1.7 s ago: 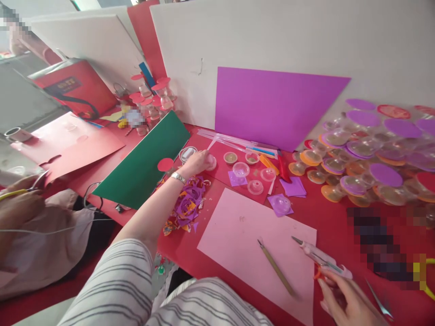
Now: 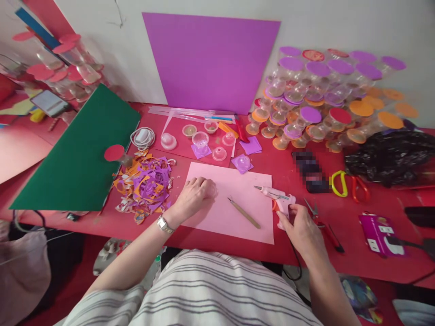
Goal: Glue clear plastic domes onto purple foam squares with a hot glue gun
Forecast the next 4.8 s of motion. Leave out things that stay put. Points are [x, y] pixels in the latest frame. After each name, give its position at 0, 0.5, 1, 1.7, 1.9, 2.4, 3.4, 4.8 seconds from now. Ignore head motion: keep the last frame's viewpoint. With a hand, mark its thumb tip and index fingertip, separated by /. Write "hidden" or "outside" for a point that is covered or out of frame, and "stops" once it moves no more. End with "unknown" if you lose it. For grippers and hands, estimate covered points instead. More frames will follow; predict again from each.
pink hot glue gun: [281, 199] [288, 197] [298, 197] [315, 201] [312, 205] [308, 203] [276, 193] [264, 202]
wooden-handled craft knife: [245, 214] [254, 218] [253, 218] [279, 174] [278, 167] [275, 163] stops
left hand: [210, 199]/[211, 184] [247, 215]/[250, 214] [249, 216]/[249, 216] [273, 170]/[269, 173] [276, 164]/[272, 167] [249, 218]/[253, 208] [209, 201]/[202, 183] [214, 198]/[212, 182]
right hand: [279, 209]/[286, 208] [288, 211]/[288, 207] [299, 206]/[296, 207] [319, 215]/[311, 213] [314, 218]/[310, 215] [310, 216]/[307, 216] [272, 208]/[274, 215] [330, 176]/[322, 173]

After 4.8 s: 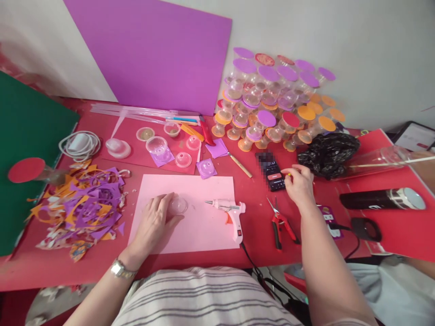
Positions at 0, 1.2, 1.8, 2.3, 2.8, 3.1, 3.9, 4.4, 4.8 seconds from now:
pink hot glue gun: [230, 210] [230, 210] [234, 211] [244, 212] [235, 211] [227, 215] [225, 217] [221, 217] [214, 217]
clear plastic dome: [179, 205] [181, 206] [189, 209] [190, 210] stops
left hand: [178, 213]/[175, 196] [178, 214]/[178, 196] [185, 219]/[186, 204] [187, 220]/[185, 204] [186, 219]/[186, 206] stops
right hand: [287, 176]/[280, 174] [261, 208]/[262, 205] [235, 226]/[243, 223] [246, 227]/[251, 224] [230, 236]/[239, 238] [221, 234]/[236, 219] [221, 237]/[233, 220] [218, 234]/[228, 222] [212, 233]/[223, 231]

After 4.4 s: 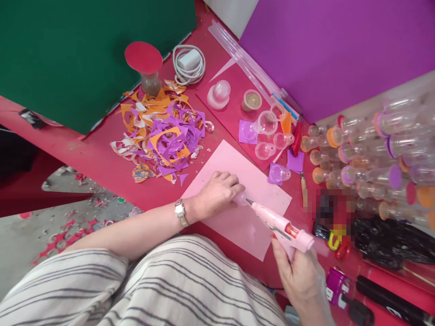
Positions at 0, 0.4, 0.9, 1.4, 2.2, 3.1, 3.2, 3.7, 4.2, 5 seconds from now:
pink hot glue gun: [284, 229] [283, 227] [284, 226] [283, 223] [282, 218] [282, 215] [282, 216] [279, 213] [278, 213] [276, 211]
right hand: [273, 242]/[280, 235] [275, 240]/[278, 242] [277, 239]/[283, 242] [280, 235]/[287, 242] [282, 233]/[295, 241] [282, 237]/[296, 241] [282, 235]/[296, 239] [281, 233]/[293, 236] [280, 233]/[292, 237] [276, 228]/[288, 237]

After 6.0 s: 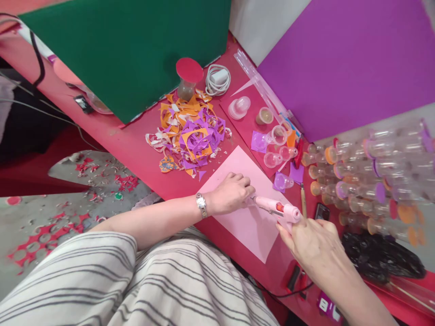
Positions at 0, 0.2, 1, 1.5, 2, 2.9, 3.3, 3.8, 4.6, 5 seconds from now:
pink hot glue gun: [277, 209] [281, 212] [319, 210] [304, 216] [295, 207] [294, 209] [296, 210] [297, 205] [293, 214] [297, 207]
clear plastic dome: [250, 198] [251, 196] [310, 177] [290, 176] [292, 175] [287, 176] [287, 176] [291, 177] [287, 177] [291, 178]
left hand: [251, 202]/[249, 195] [253, 205]/[255, 193] [340, 161]/[308, 170] [314, 156]/[283, 181] [318, 174]/[291, 171] [307, 160]/[285, 173] [302, 164]/[285, 179] [308, 180]/[292, 169] [300, 163]/[287, 175] [309, 178]/[292, 172]
right hand: [281, 220]/[288, 230] [284, 227]/[289, 230] [313, 224]/[293, 221] [298, 222]/[294, 223] [295, 219]/[275, 225] [289, 220]/[274, 217] [291, 219]/[272, 218] [303, 212]/[278, 218] [285, 219]/[276, 217] [298, 216]/[276, 226]

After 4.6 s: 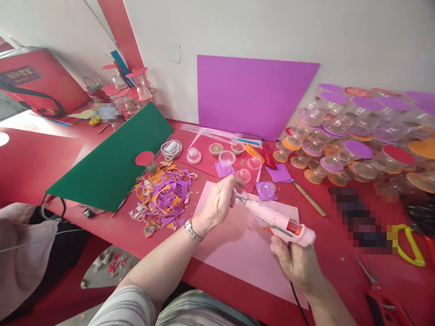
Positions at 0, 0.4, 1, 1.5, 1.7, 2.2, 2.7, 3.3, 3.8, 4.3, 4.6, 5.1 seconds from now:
pink hot glue gun: [280, 225] [275, 215] [279, 220] [278, 212] [283, 209] [283, 209] [291, 211] [306, 205] [297, 213] [291, 220] [290, 219] [284, 218]
clear plastic dome: [238, 193] [235, 193] [237, 195] [237, 193] [241, 188] [242, 190] [240, 187] [233, 182] [240, 182] [254, 197] [258, 199] [264, 201]
left hand: [229, 179]/[245, 189] [234, 189]/[244, 185] [231, 177]/[245, 191] [237, 190]/[243, 185] [256, 212]/[248, 179] [242, 193]/[244, 181] [239, 190]/[239, 177] [248, 192]/[236, 173] [233, 177]/[245, 178] [251, 203]/[256, 187] [254, 206]/[259, 189] [263, 212]/[266, 193]
right hand: [270, 235]/[269, 236] [275, 225]/[271, 248] [275, 235]/[272, 241] [280, 219]/[271, 239] [284, 219]/[280, 242] [285, 220]/[278, 239] [296, 220]/[290, 243] [308, 217]/[298, 239] [299, 222]/[286, 237] [289, 231]/[276, 247] [288, 229]/[276, 246] [283, 225]/[273, 242]

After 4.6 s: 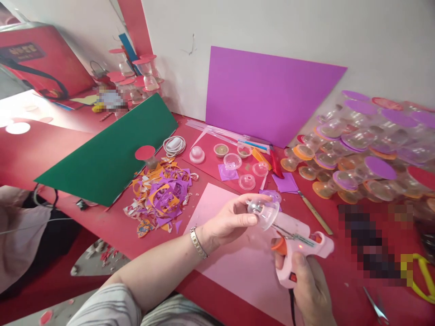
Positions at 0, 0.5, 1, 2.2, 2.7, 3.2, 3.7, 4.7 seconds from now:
pink hot glue gun: [296, 237] [290, 235] [285, 232] [280, 244] [280, 235] [275, 233] [296, 240] [275, 231]
clear plastic dome: [265, 213] [271, 216] [272, 217] [265, 218] [267, 219] [268, 218] [276, 218] [266, 216]
left hand: [261, 223]/[267, 201] [271, 230]/[273, 206] [274, 231]/[272, 209] [263, 215]/[277, 222] [269, 229]/[277, 213] [276, 234]/[275, 210] [257, 211]/[274, 225] [271, 226]/[273, 204]
right hand: [295, 249]/[277, 264] [289, 244]/[274, 259] [285, 241]/[272, 259] [269, 250]/[270, 252] [274, 250]/[267, 263] [279, 238]/[269, 261] [285, 251]/[275, 259] [282, 240]/[268, 262]

